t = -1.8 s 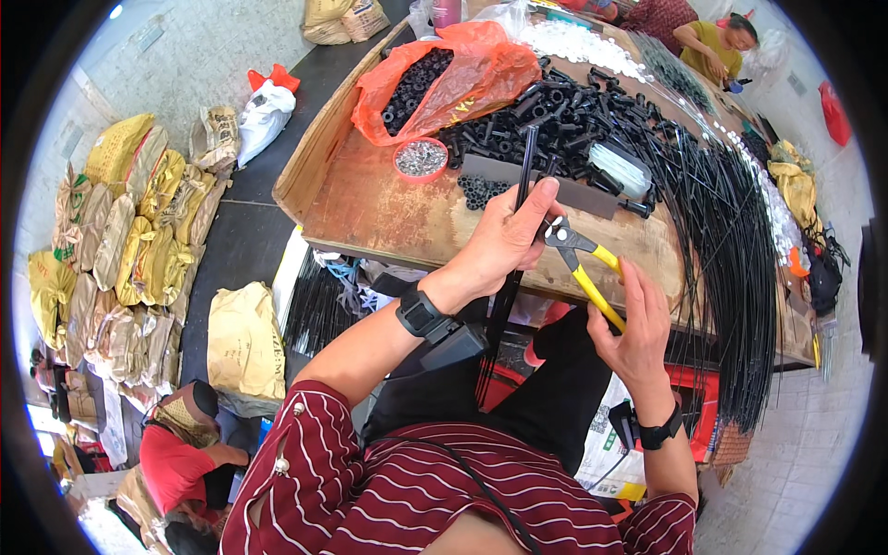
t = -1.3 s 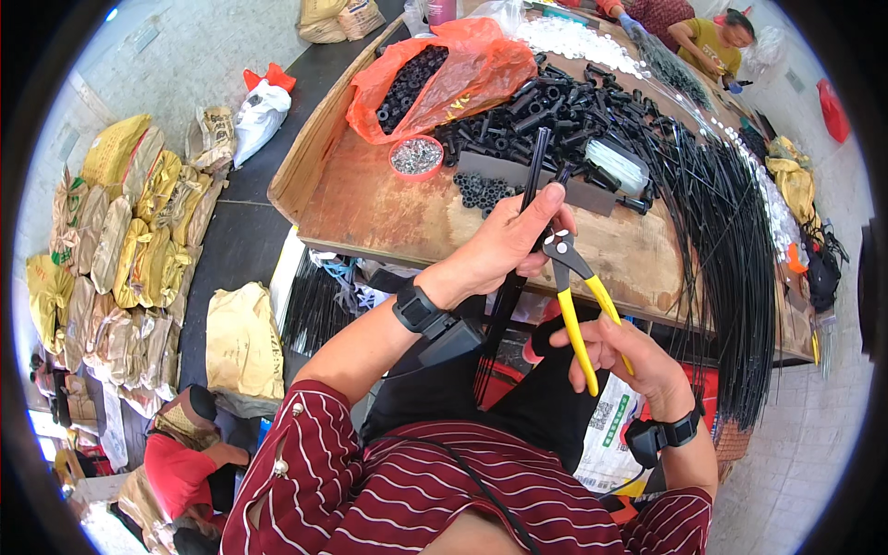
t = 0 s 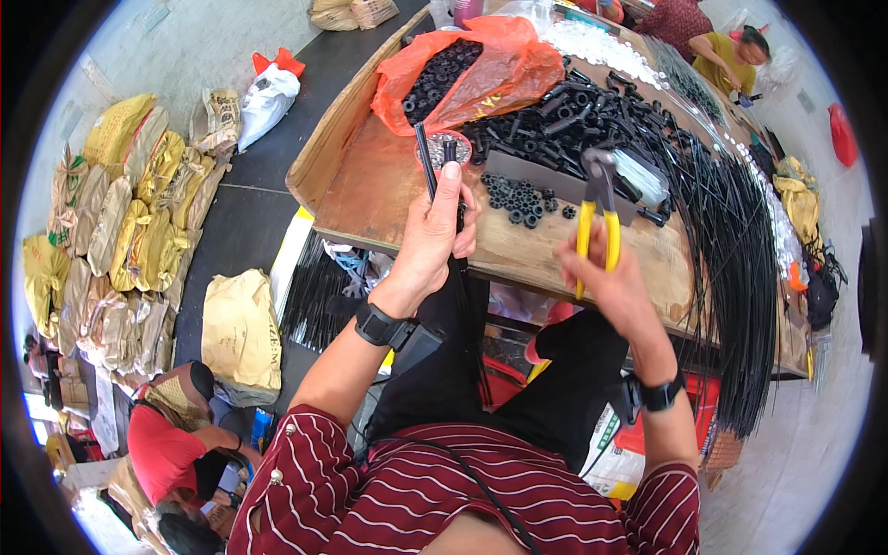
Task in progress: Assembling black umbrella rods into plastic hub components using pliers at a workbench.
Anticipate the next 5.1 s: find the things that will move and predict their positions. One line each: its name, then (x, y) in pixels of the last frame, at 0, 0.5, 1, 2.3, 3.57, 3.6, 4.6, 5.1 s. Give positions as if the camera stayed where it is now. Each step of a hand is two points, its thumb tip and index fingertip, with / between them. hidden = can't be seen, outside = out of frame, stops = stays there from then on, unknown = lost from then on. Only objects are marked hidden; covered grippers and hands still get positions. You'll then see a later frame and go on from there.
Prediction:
yellow-handled pliers: (599, 215) (441, 138) (447, 118) (559, 178) (616, 212) (617, 212) (618, 212) (624, 219)
bundle of black umbrella rods: (455, 250) (436, 247) (432, 250) (502, 261) (529, 278) stops
left hand: (446, 168)/(470, 204) (427, 172)/(450, 205) (429, 175)/(451, 210) (519, 171)/(534, 195) (561, 181)/(576, 218) (562, 183)/(577, 219) (562, 180)/(577, 214) (577, 193)/(587, 224)
right hand: (567, 256)/(567, 251) (468, 159)/(471, 146) (467, 150)/(473, 133) (542, 199)/(554, 187) (571, 224)/(574, 211) (569, 225)/(573, 212) (570, 222)/(573, 211) (579, 231)/(593, 215)

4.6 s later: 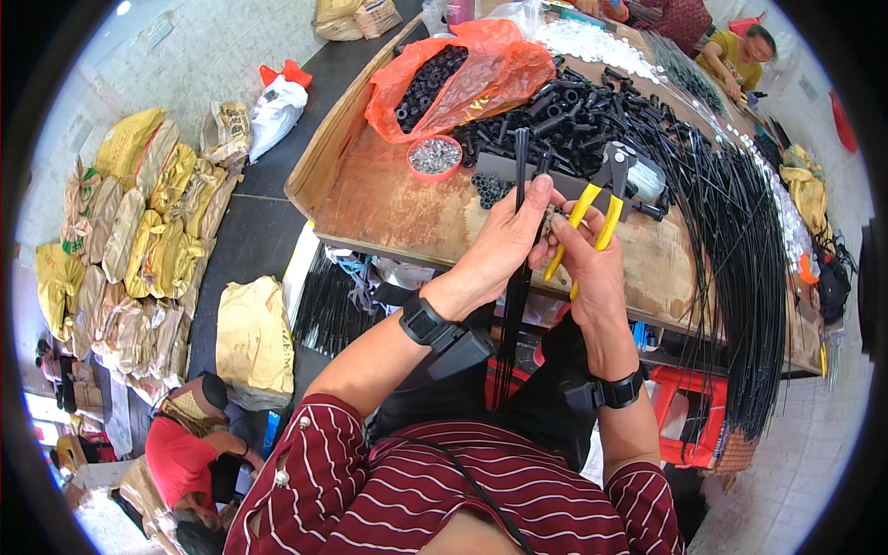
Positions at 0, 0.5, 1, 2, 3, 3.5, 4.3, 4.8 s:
yellow-handled pliers: (599, 204) (603, 210) (578, 197) (580, 270) (646, 267) (640, 260) stops
bundle of black umbrella rods: (518, 273) (523, 276) (513, 275) (508, 277) (530, 261) (351, 262) (586, 302) (539, 277)
left hand: (543, 175)/(565, 210) (559, 188)/(575, 219) (535, 177)/(570, 216) (532, 180)/(550, 230) (562, 270)/(560, 282) (289, 176)/(317, 200) (571, 266)/(571, 277) (583, 165)/(592, 158)
right hand: (558, 218)/(562, 207) (566, 227)/(581, 209) (571, 221)/(563, 209) (584, 277)/(589, 290) (648, 279)/(663, 262) (508, 443)/(494, 388) (619, 248)/(623, 257) (563, 221)/(563, 207)

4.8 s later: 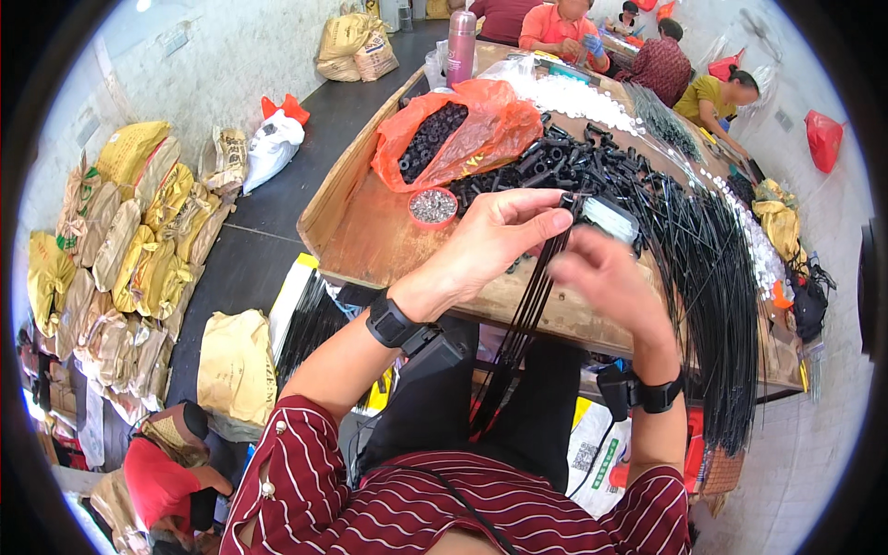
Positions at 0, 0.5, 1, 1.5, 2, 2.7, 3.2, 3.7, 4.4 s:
bundle of black umbrella rods: (529, 312) (539, 297) (543, 300) (540, 309) (569, 315) (562, 306) (543, 292) (543, 292) (535, 295)
left hand: (567, 217)/(574, 211) (573, 223)/(567, 205) (573, 217)/(573, 183) (583, 207)/(578, 185) (548, 211)/(548, 199) (571, 197)/(569, 187) (558, 188)/(575, 168) (559, 196)/(569, 176) (563, 199)/(563, 180)
right hand: (549, 265)/(548, 253) (591, 222)/(585, 218) (606, 216)/(588, 216) (612, 212)/(590, 208) (648, 218)/(636, 224) (630, 202)/(618, 220) (570, 224)/(569, 222) (568, 219)/(567, 219) (558, 220)/(557, 222)

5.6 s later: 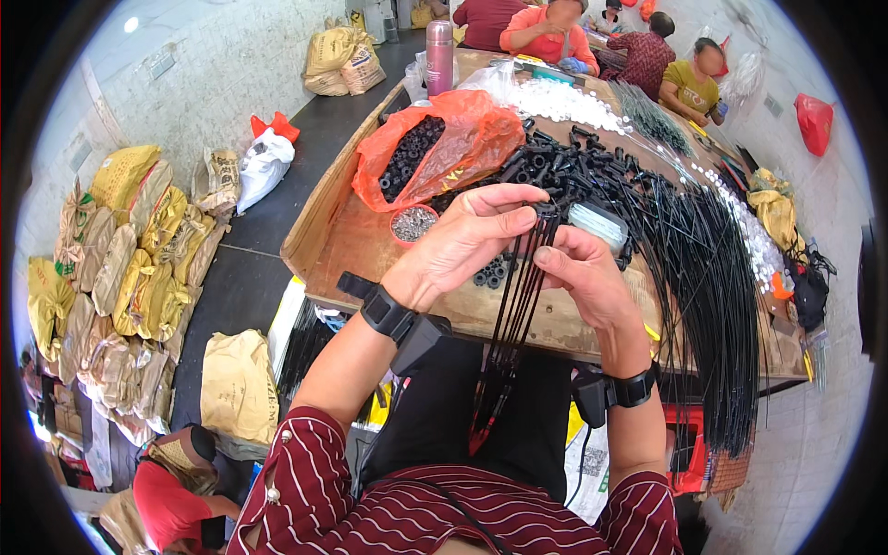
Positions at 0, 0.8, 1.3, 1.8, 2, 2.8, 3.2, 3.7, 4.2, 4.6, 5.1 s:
yellow-handled pliers: (651, 336) (651, 336) (651, 336) (651, 336) (651, 336) (651, 336) (610, 304) (622, 251) (623, 241) stops
left hand: (523, 216)/(541, 194) (536, 213)/(543, 189) (537, 206)/(546, 178) (538, 205)/(550, 182) (534, 208)/(535, 181) (568, 226)/(566, 197) (566, 202)/(583, 198) stops
right hand: (539, 252)/(534, 248) (535, 233)/(530, 236) (525, 232)/(530, 243) (521, 238)/(532, 252) (519, 238)/(528, 251) (583, 210)/(591, 213) (610, 318)/(624, 294) (615, 255)/(612, 234) (633, 246)/(619, 199) (635, 244)/(619, 198) (629, 250)/(614, 201)

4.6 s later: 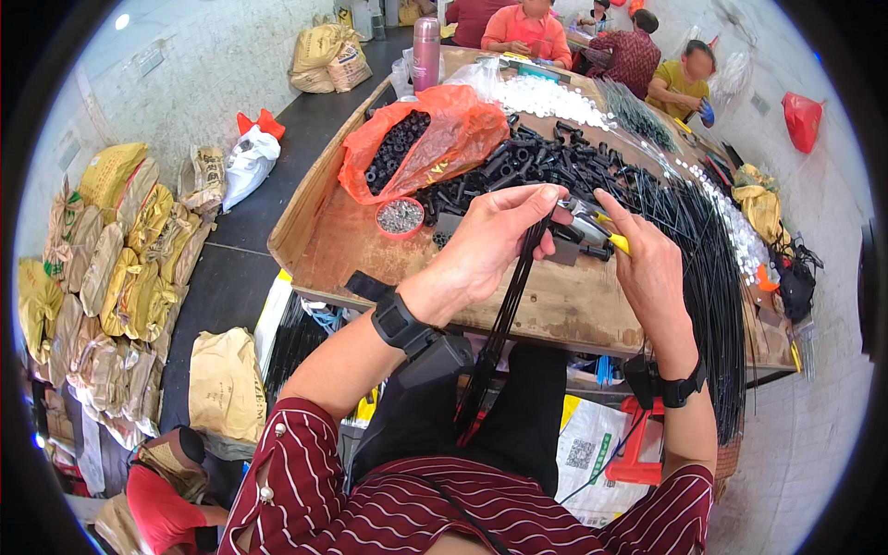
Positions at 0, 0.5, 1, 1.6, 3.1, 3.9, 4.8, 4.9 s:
yellow-handled pliers: (605, 230) (603, 235) (590, 267) (593, 254) (577, 259) hidden (571, 263) (571, 256)
bundle of black umbrella rods: (505, 311) (505, 311) (501, 309) (501, 302) (493, 306) (488, 310) (489, 319) (492, 309)
right hand: (618, 238)/(602, 193) (612, 244)/(596, 196) (568, 304)/(573, 267) (583, 306)/(597, 253) (608, 266)/(575, 276) unknown

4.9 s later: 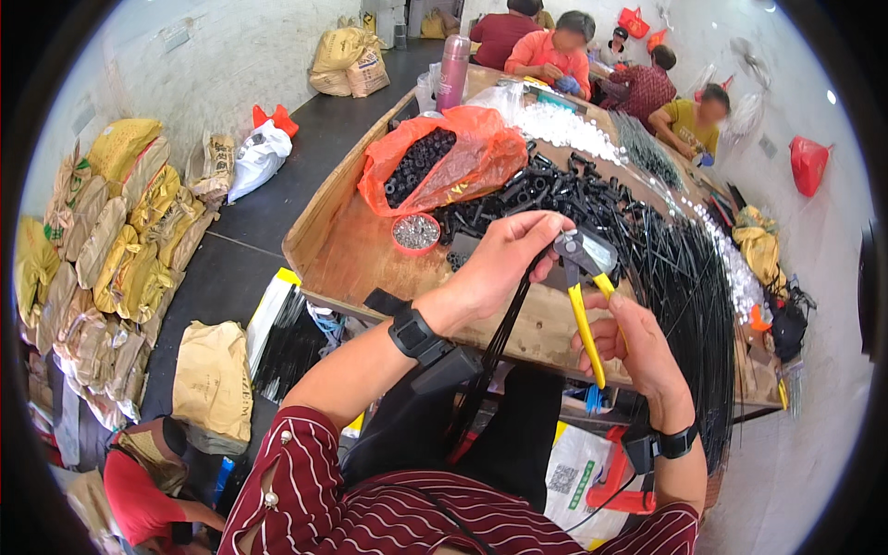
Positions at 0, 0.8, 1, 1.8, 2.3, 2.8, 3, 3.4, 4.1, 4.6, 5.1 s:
yellow-handled pliers: (587, 287) (581, 287) (592, 274) (601, 294) (595, 300) (597, 303) (597, 304) (600, 307) (574, 266) (497, 257) (511, 251)
bundle of black umbrella rods: (504, 330) (504, 326) (504, 327) (506, 330) (510, 331) (512, 331) (511, 333) (513, 332) (463, 326) (422, 321) (426, 319)
left hand: (557, 220)/(574, 233) (552, 214)/(571, 232) (549, 211)/(567, 227) (562, 219)/(575, 243) (561, 219)/(580, 248) (563, 220)/(583, 251) (563, 220)/(581, 251) (566, 222)/(584, 253) (483, 195)/(513, 207) (426, 196)/(462, 198) (445, 200)/(482, 207)
right hand: (615, 296)/(581, 306) (570, 347)/(574, 299) (607, 311)/(629, 264) (634, 277)/(587, 288) (627, 290)/(579, 302) (629, 295)/(580, 305) (627, 299)/(579, 306) (630, 299)/(580, 311) (553, 303)/(553, 284) (493, 254)/(478, 269) (512, 251)/(511, 281)

